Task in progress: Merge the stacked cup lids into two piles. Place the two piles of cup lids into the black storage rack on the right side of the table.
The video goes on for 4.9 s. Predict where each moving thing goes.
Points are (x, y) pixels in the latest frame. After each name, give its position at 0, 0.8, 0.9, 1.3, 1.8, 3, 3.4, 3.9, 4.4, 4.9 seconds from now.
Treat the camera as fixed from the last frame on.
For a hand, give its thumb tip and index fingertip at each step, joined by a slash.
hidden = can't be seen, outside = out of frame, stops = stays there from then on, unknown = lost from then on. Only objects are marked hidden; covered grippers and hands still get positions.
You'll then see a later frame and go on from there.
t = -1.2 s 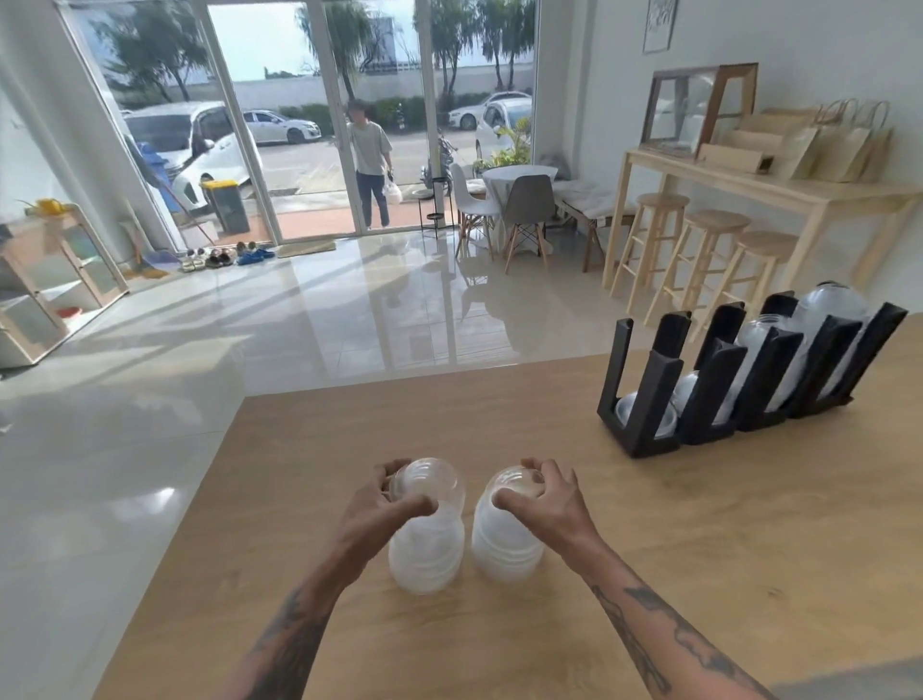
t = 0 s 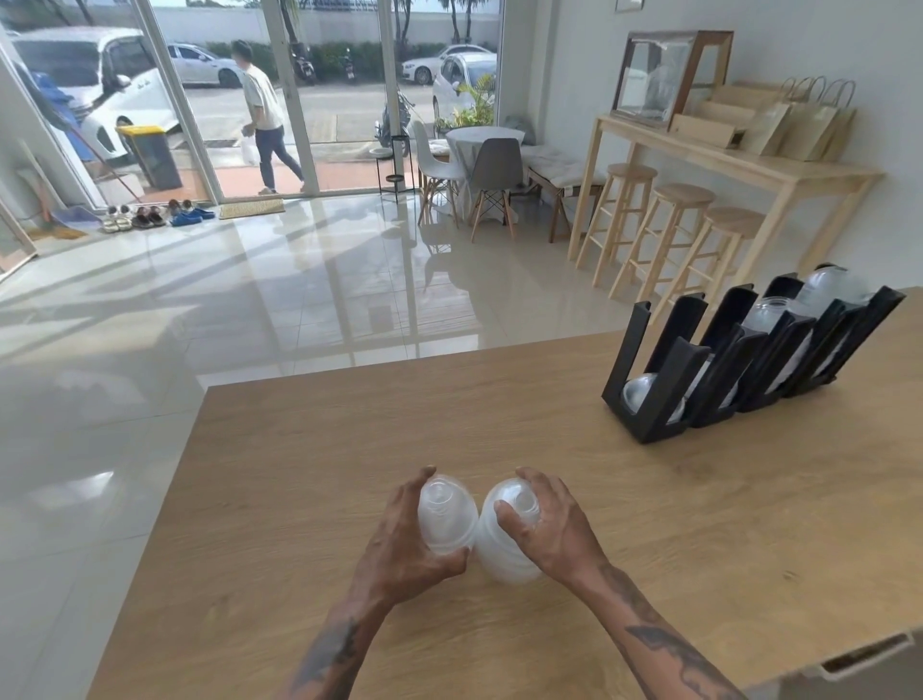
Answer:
stack of clear dome cup lids: (447, 518) (420, 522) (417, 521) (401, 517) (390, 409) (684, 315) (661, 370) (656, 384) stops
stack of clear dome cup lids: (508, 533) (530, 515) (530, 515) (530, 515) (530, 515) (530, 515) (530, 515) (530, 515) (528, 518) (484, 518)
left hand: (472, 558)/(435, 466) (445, 557)/(402, 472) (442, 556)/(399, 472) (421, 540)/(377, 466) (412, 422)/(374, 356) (735, 323)/(699, 262) (685, 347)/(659, 339) (707, 316)/(706, 316) (558, 559)/(507, 470) (500, 562)/(465, 473)
right hand: (498, 501)/(520, 464) (461, 540)/(447, 555) (460, 532)/(447, 542) (430, 548)/(426, 550) (426, 431)/(420, 422) (709, 348)/(712, 341) (679, 401)/(690, 396) (671, 446)/(678, 448) (569, 542)/(555, 543) (517, 546)/(514, 542)

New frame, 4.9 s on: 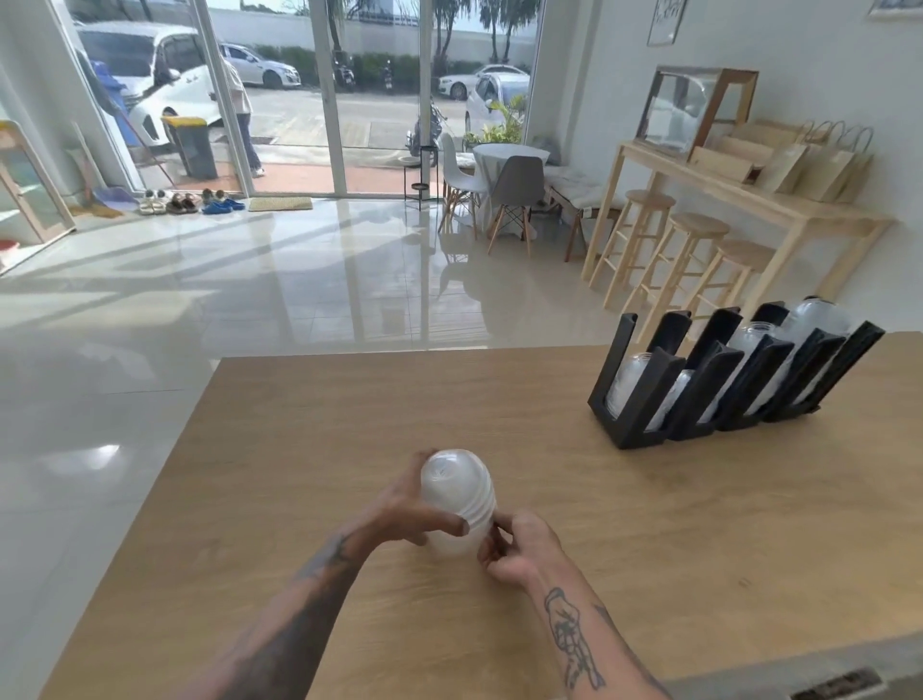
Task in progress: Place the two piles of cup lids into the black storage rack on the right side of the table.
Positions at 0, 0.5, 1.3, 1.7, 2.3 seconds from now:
stack of clear dome cup lids: (459, 498) (521, 335) (747, 305) (718, 338) (710, 378)
left hand: (465, 531)/(444, 452) (554, 361)/(526, 292) (795, 303)/(766, 259) (754, 334)/(735, 293) (736, 338)/(721, 361)
right hand: (485, 524)/(482, 520) (556, 366)/(560, 368) (764, 337)/(779, 336) (722, 379)/(742, 372) (706, 416)/(704, 414)

